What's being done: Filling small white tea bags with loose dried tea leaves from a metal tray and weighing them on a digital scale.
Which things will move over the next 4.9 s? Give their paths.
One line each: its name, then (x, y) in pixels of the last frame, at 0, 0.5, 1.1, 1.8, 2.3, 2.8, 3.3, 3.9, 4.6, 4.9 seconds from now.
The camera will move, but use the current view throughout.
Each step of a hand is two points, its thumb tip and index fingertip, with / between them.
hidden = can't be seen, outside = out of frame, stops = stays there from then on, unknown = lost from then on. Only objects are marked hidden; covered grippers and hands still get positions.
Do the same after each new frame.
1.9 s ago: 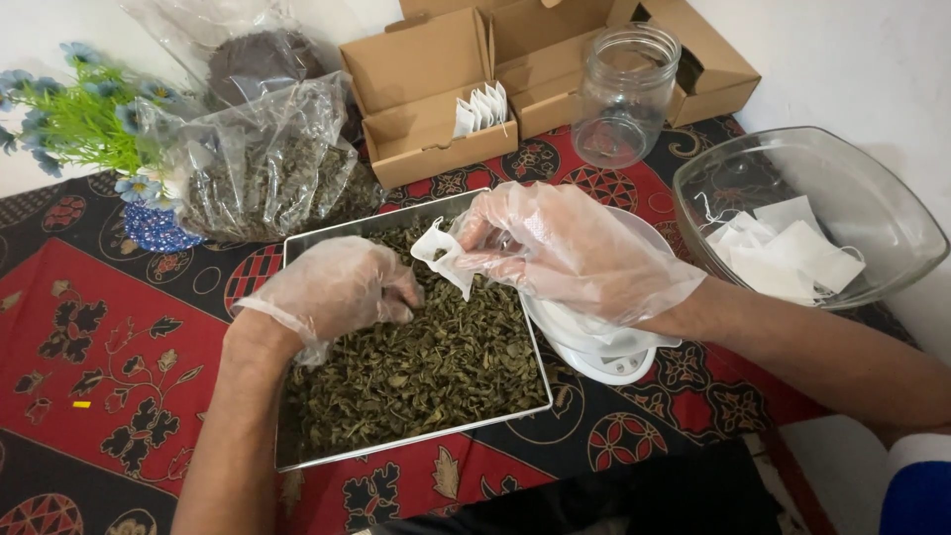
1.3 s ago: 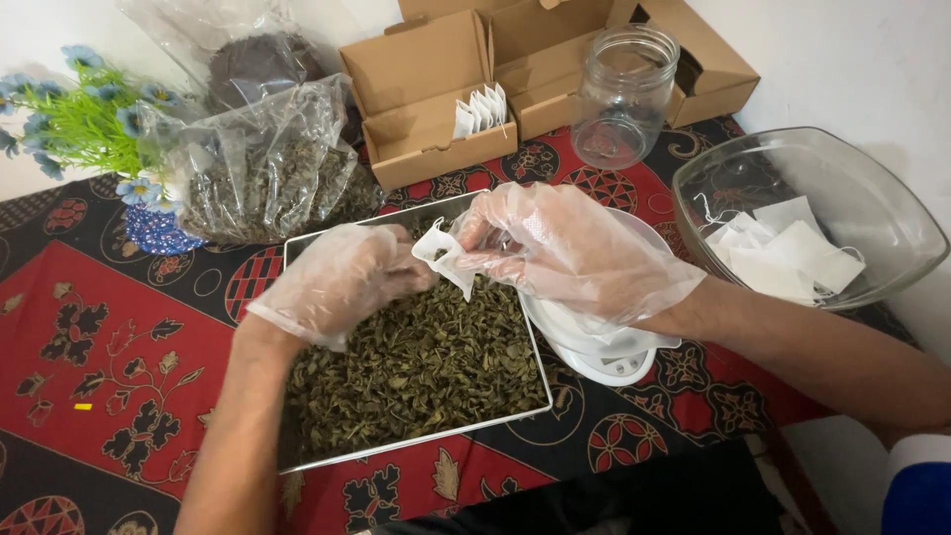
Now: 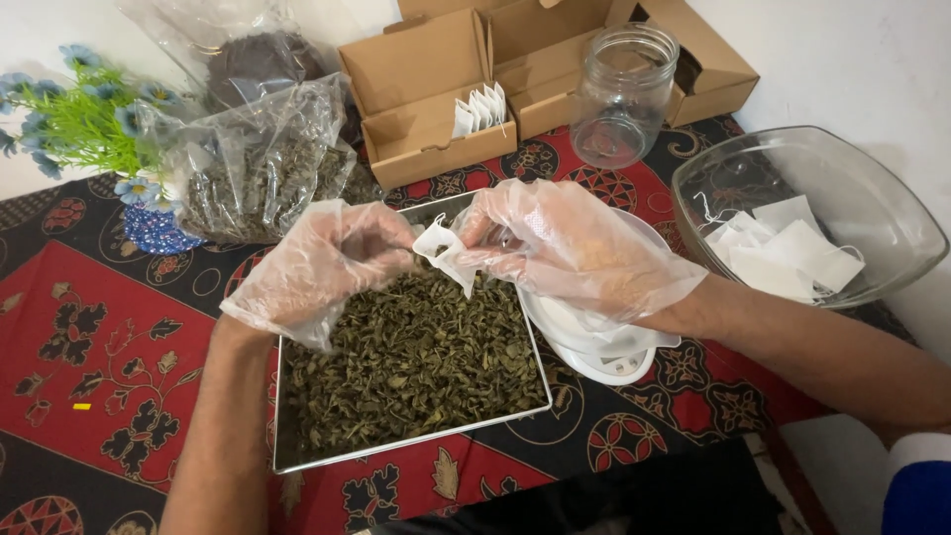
left hand: (411, 262)/(415, 256) (397, 251)/(396, 240) (399, 246)/(400, 225) (428, 254)/(429, 249) (421, 268)/(422, 266) (408, 237)/(415, 232) (423, 255)/(426, 246) (436, 266)/(441, 246) (409, 236)/(434, 236) (412, 242)/(428, 237)
right hand: (486, 257)/(463, 246) (496, 258)/(464, 249) (485, 260)/(468, 260) (486, 264)/(463, 252) (483, 273)/(461, 256) (485, 277)/(464, 256) (483, 272)/(465, 258) (474, 272)/(465, 257) (495, 244)/(455, 224) (482, 230)/(437, 231)

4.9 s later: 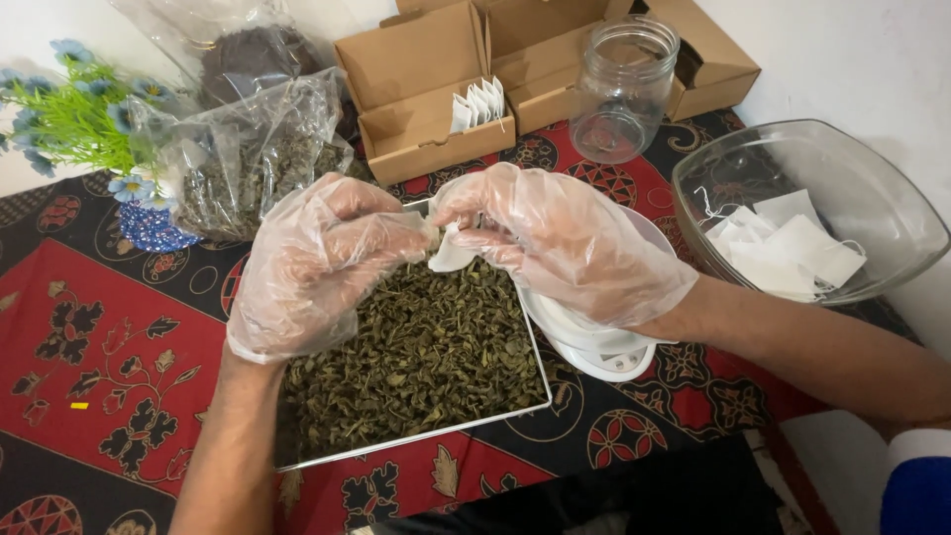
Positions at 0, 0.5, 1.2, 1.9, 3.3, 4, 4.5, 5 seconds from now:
small white tea bag: (450, 251) (435, 258) (436, 275) (448, 286) (434, 285) (435, 282) (456, 264) (444, 283)
left hand: (409, 241)/(426, 236) (413, 238)/(421, 238) (418, 245)/(423, 243) (429, 257)/(434, 257) (415, 263)/(435, 261) (425, 246)/(425, 238) (435, 263)/(432, 244) (437, 264)/(432, 265)
right hand: (481, 228)/(435, 230) (479, 255)/(454, 251) (474, 266)/(453, 260) (480, 293)/(473, 270) (495, 244)/(469, 250) (502, 250)/(467, 238) (489, 239)/(462, 237) (543, 203)/(502, 195)

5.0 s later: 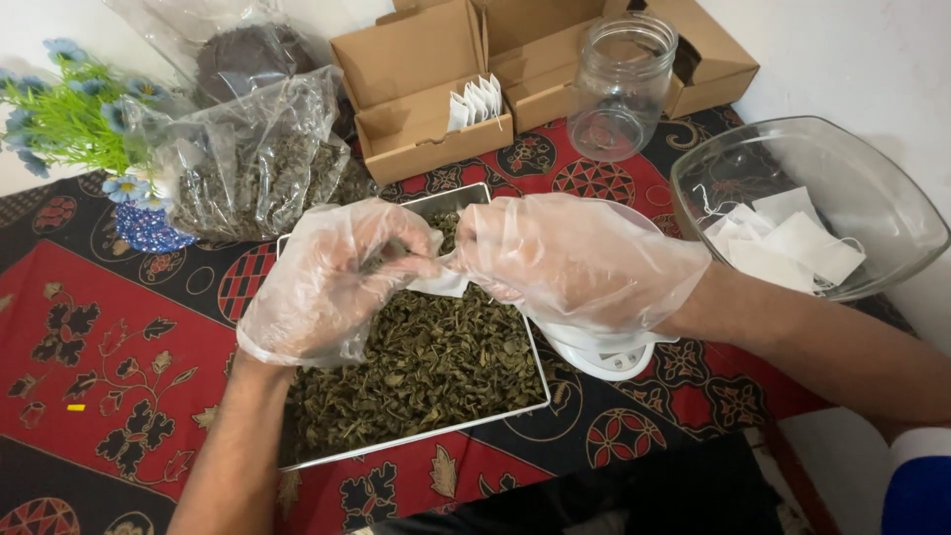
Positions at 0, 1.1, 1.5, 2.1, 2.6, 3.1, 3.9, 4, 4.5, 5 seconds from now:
small white tea bag: (441, 281) (447, 279) (448, 282) (445, 274) (440, 246) (436, 247) (434, 263) stops
left hand: (434, 261)/(430, 263) (439, 258)/(432, 263) (446, 265)/(439, 268) (440, 262)/(431, 257) (420, 251)/(427, 236) (431, 263)/(423, 252) (425, 256)/(421, 247) (411, 251)/(414, 233) (378, 264)/(375, 266) (381, 265)/(378, 258)
right hand: (542, 199)/(500, 191) (572, 218)/(509, 220) (547, 211)/(486, 224) (498, 256)/(467, 259) (491, 244)/(459, 214) (482, 248)/(464, 238) (466, 278)/(462, 264) (472, 279)/(461, 264) stops

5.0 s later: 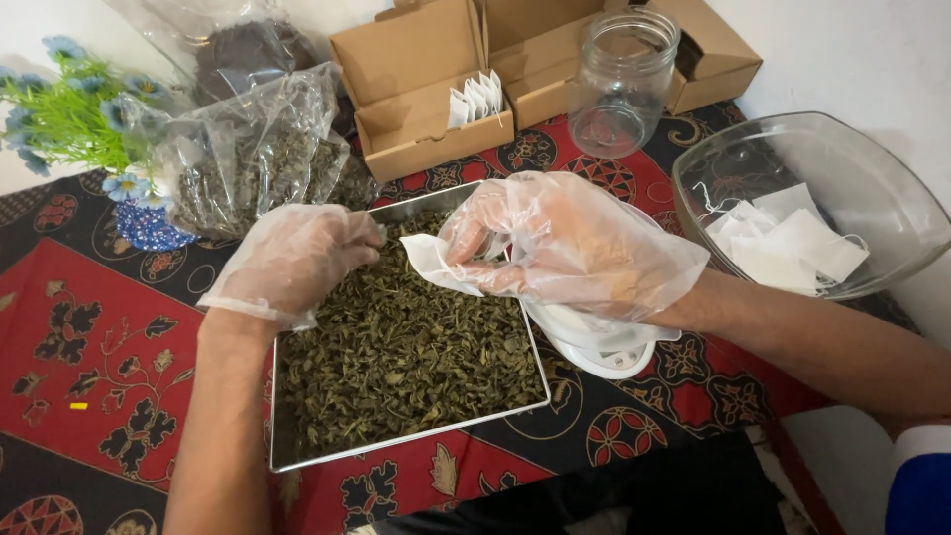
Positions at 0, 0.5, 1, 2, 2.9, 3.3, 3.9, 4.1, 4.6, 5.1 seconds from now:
small white tea bag: (431, 262) (437, 247) (436, 247) (420, 306) (425, 318) (423, 297) (443, 229) (440, 230) (448, 217) (441, 245)
left hand: (380, 263)/(377, 257) (366, 260)/(376, 260) (397, 246)/(391, 253) (389, 139)/(360, 186) outside/(410, 38) outside/(385, 23) (383, 274)/(389, 265) (432, 273)/(422, 261) (422, 265)/(437, 254) (405, 254)/(410, 249)
right hand: (471, 272)/(462, 262) (484, 267)/(467, 248) (475, 266)/(467, 248) (466, 315)/(455, 310) (528, 266)/(475, 287) (484, 298)/(458, 301) (481, 247)/(473, 231) (482, 251)/(474, 234) (492, 240)/(481, 223) (481, 255)/(467, 245)

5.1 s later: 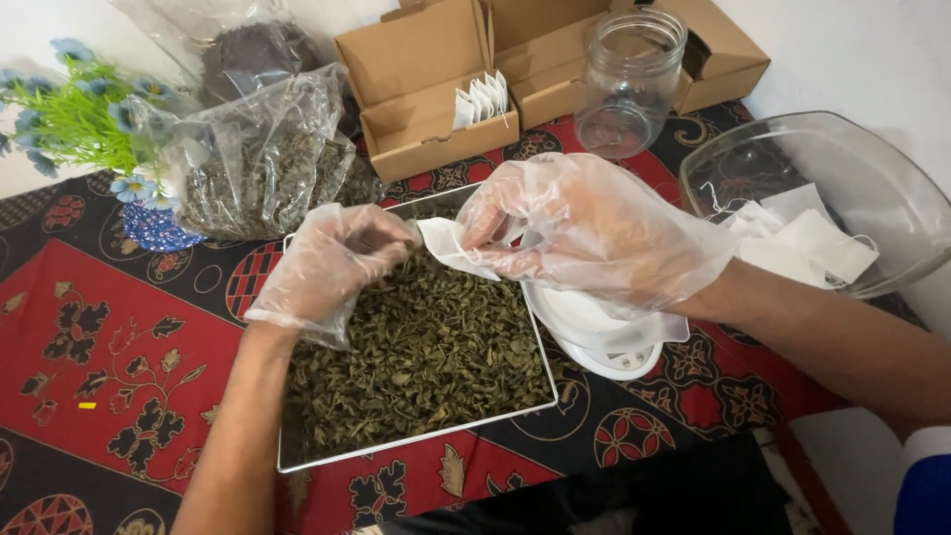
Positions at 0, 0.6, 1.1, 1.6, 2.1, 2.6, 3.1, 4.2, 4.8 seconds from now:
small white tea bag: (449, 245) (449, 252) (453, 265) (456, 267) (455, 258) (438, 254) (440, 254) (447, 264) (441, 253)
left hand: (411, 254)/(415, 249) (361, 232)/(352, 224) (418, 242)/(407, 241) (434, 242)/(438, 231) (421, 265)/(436, 250) (404, 294)/(391, 260) (378, 264)/(388, 255) (311, 275)/(381, 234) (399, 245)/(403, 198)

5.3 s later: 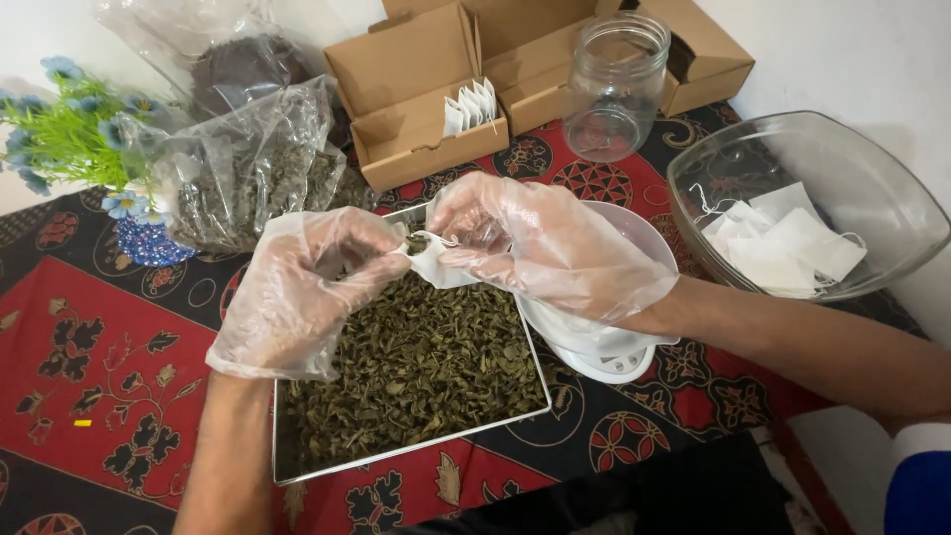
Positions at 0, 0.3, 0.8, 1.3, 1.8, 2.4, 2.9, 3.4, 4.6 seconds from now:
small white tea bag: (432, 262) (435, 256) (439, 285) (427, 285) (436, 280) (430, 294) (438, 284) (441, 283) (435, 272)
left hand: (406, 263)/(402, 255) (407, 260)/(398, 258) (422, 276)/(415, 274) (418, 274)/(415, 273) (412, 271)/(401, 271) (423, 274)/(419, 274) (430, 277)/(415, 274) (434, 278)/(428, 274) (436, 308)/(439, 253)
right hand: (465, 260)/(437, 234) (459, 250)/(435, 215) (459, 269)/(443, 255) (462, 271)/(443, 262) (475, 269)/(450, 239) (526, 236)/(463, 238) (521, 222)/(472, 227) (593, 228)/(476, 233) (497, 260)/(466, 249)

